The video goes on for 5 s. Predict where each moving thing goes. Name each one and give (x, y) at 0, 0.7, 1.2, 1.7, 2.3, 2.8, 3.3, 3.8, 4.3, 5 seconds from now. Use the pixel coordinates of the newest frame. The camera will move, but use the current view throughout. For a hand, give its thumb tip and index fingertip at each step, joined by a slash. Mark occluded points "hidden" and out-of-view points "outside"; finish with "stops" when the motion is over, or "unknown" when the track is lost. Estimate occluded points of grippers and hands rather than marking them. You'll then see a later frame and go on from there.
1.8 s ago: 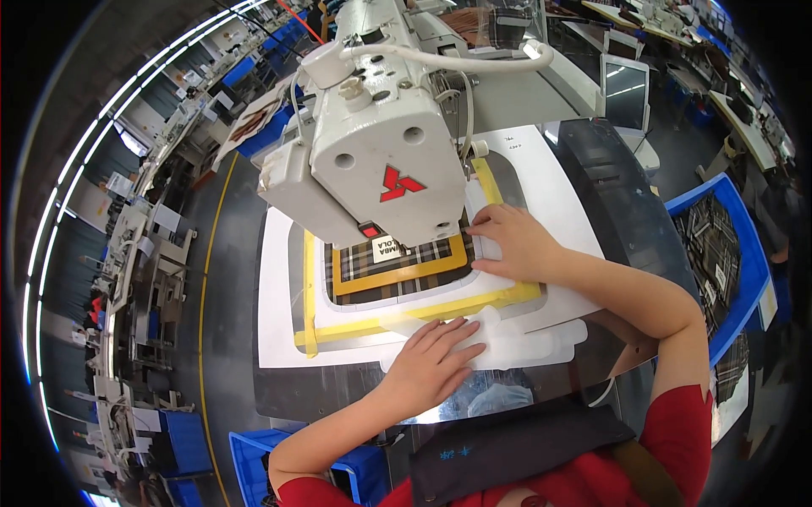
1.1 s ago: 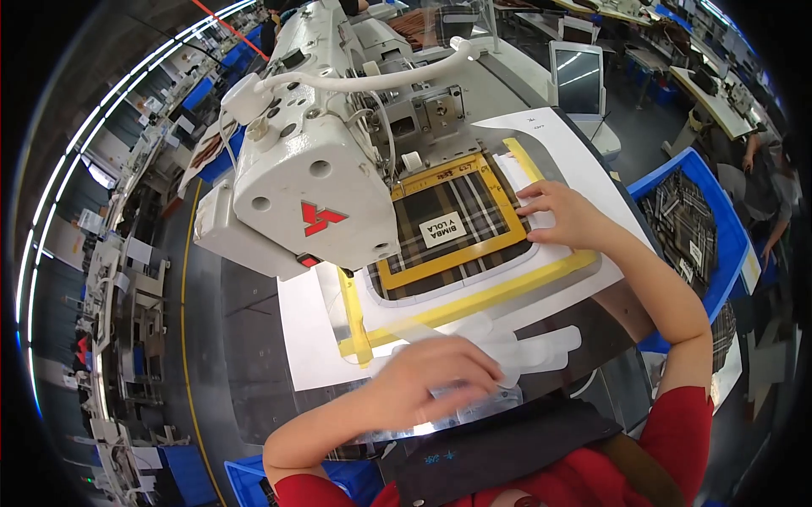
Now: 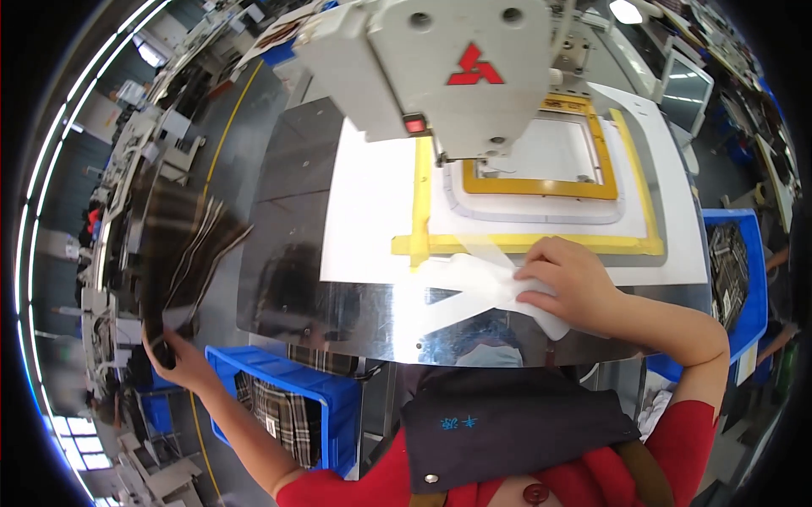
plaid fabric panel with sewn-on labelled pocket: (184, 260) (237, 406) stops
translucent white strip: (507, 281) (507, 293) (504, 218) (498, 185) (532, 186) (524, 179) hidden hidden hidden hidden
left hand: (159, 323)/(147, 315) (508, 309)/(521, 219) (506, 227)/(495, 223) (499, 241)/(501, 197) (496, 238)/(493, 196) (500, 243)/(506, 208) (435, 314)/(436, 289) (324, 333)/(318, 331) (339, 325)/(339, 326) (344, 321)/(341, 318)
right hand: (526, 294)/(523, 276) (537, 293)/(507, 292) (521, 235)/(524, 219) (510, 190)/(524, 184) (572, 184)/(588, 187) (575, 168)/(591, 165) (485, 211)/(485, 195) (613, 204)/(606, 186) (556, 282)/(546, 249) (533, 333)/(505, 298)

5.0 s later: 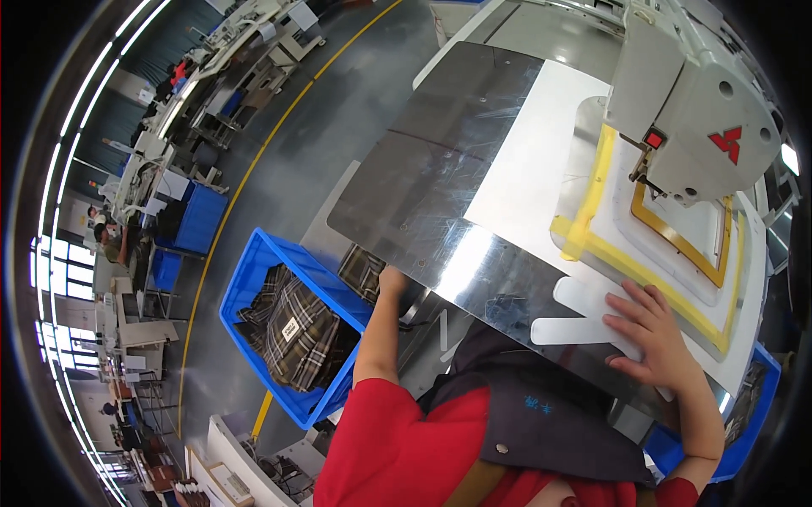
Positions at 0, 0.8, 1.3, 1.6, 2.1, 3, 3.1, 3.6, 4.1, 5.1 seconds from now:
plain plaid fabric panel: (362, 270) (346, 262) (387, 216) (499, 231) (504, 210) (641, 246) (629, 237) (646, 218) (674, 219) (669, 211)
left hand: (406, 267)/(403, 263) (305, 227)/(304, 232) (385, 140)/(386, 147) (548, 189)/(540, 171) (554, 150)/(549, 134) (616, 161)/(617, 143) (613, 158)/(615, 140) (590, 142)/(597, 127) (593, 277)/(613, 251) (575, 246)/(591, 233)
right hand: (611, 363)/(607, 319) (614, 363)/(608, 322) (594, 362)/(589, 317) (599, 355)/(594, 313) (570, 251)/(552, 228) (695, 315)/(692, 297) (711, 290)/(712, 274) (714, 196)/(713, 197) (680, 318)/(690, 301) (747, 376)/(755, 369)

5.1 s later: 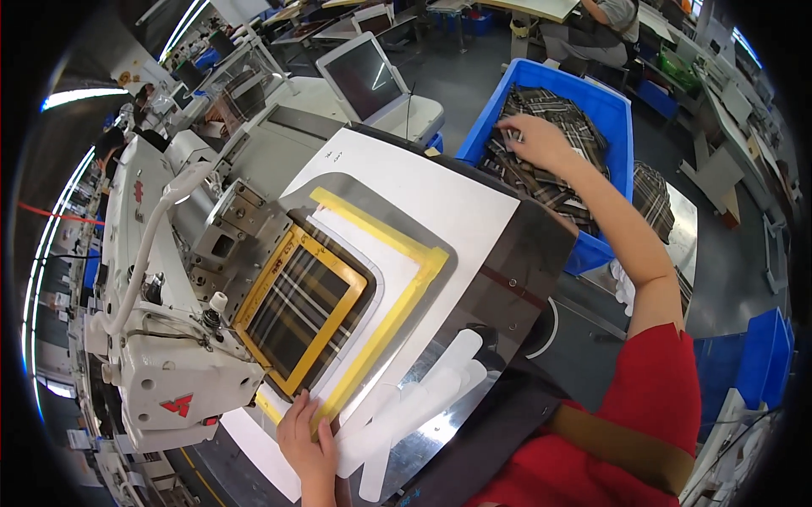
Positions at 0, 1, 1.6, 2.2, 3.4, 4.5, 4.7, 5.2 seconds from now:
plaid pocket piece with white label: (533, 150) (402, 355) (314, 313) (313, 299) (314, 288) (329, 319) (334, 332) (333, 320)
left hand: (324, 420)/(314, 405) (360, 378)/(362, 357) (269, 356)/(262, 341) (283, 355)/(264, 337) (279, 349)/(259, 323) (268, 361)/(262, 343) (264, 362)/(257, 348) (265, 375)/(253, 365)
right hand: (508, 142)/(501, 127) (352, 339)/(339, 320) (277, 298)/(276, 289) (322, 377)/(302, 370) (318, 363)/(306, 358) (291, 344)/(274, 331) (292, 344)/(276, 332) (317, 328)/(294, 313)

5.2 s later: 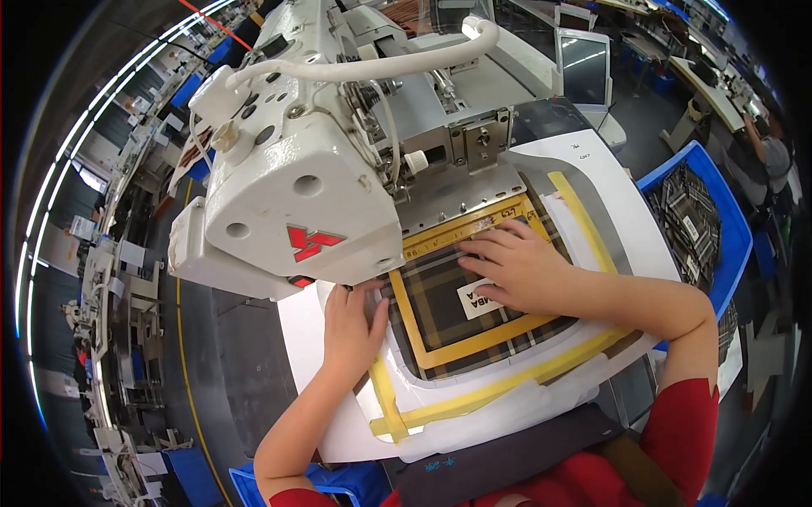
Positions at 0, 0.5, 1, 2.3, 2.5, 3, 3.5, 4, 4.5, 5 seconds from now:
plaid pocket piece with white label: (472, 294) (472, 294) (472, 294) (472, 294) (472, 294) (472, 294) (472, 294) (472, 294) (464, 288) (453, 273)
left hand: (380, 304)/(371, 285) (439, 333)/(439, 298) (496, 289)/(491, 249) (456, 319)/(450, 284) (478, 308)/(472, 272) (495, 293)/(490, 257) (499, 285)/(490, 250) (508, 302)/(497, 257) (495, 290)/(488, 275) (499, 284)/(494, 280)
right hand: (480, 295)/(465, 267) (522, 269)/(515, 234) (526, 269)/(520, 235) (523, 272)/(517, 238) (519, 274)/(514, 239) (512, 278)/(506, 242) (515, 283)/(506, 253) (542, 284)/(532, 271) (511, 282)/(504, 276) (514, 283)/(511, 269)

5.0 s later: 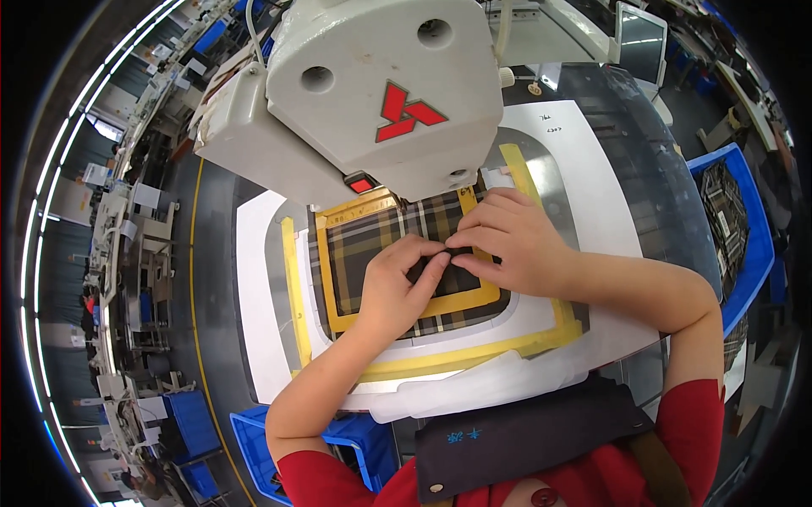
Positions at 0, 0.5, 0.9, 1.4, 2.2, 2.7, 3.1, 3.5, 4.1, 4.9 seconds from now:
plaid pocket piece with white label: (396, 236) (401, 241) (396, 243) (394, 246) (387, 255) (381, 266) (371, 272) (322, 313) (321, 317) (295, 330)
left hand: (445, 259)/(441, 253) (447, 266)/(443, 263) (438, 262)/(434, 261) (444, 267)/(441, 263) (435, 278)/(434, 273) (427, 292)/(424, 285) (412, 297)/(415, 290) (365, 341)/(359, 328) (369, 350)/(362, 342) (382, 373)/(393, 367)
right hand: (462, 261)/(457, 243) (469, 251)/(470, 247) (479, 237)/(479, 228) (465, 264)/(469, 257) (457, 279)/(457, 273) (449, 289)/(447, 282) (441, 292)/(436, 285) (390, 339)/(386, 334) (388, 346)/(386, 346) (401, 332)/(397, 329)

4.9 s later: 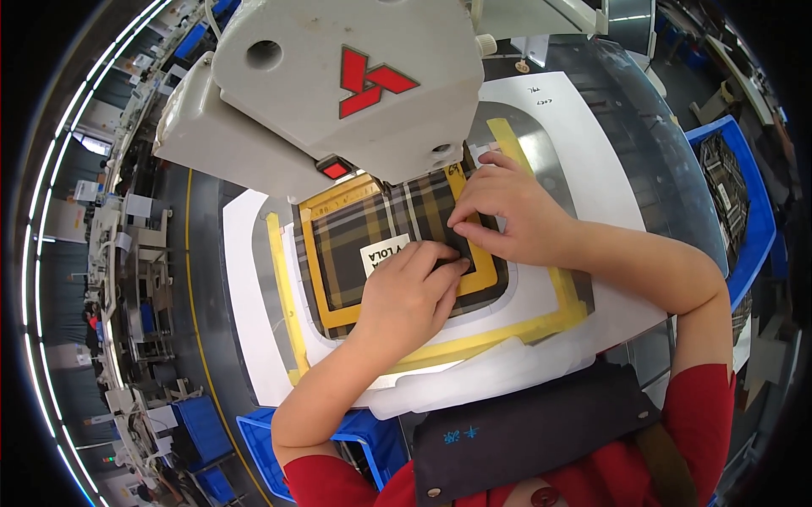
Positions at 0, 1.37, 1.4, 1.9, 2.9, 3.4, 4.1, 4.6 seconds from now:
left hand: (448, 282)/(461, 267) (445, 257)/(450, 222) (446, 257)/(450, 221) (443, 256)/(448, 221) (425, 250)/(428, 214) (417, 229)/(405, 201) (472, 364)/(492, 311) (438, 325)/(455, 295)
right hand: (467, 227)/(463, 224) (488, 292)/(479, 275) (488, 292)/(478, 276) (485, 291)/(478, 272) (478, 228)/(463, 208) (468, 197)/(454, 184) (458, 208)/(448, 162) (496, 196)/(477, 150)

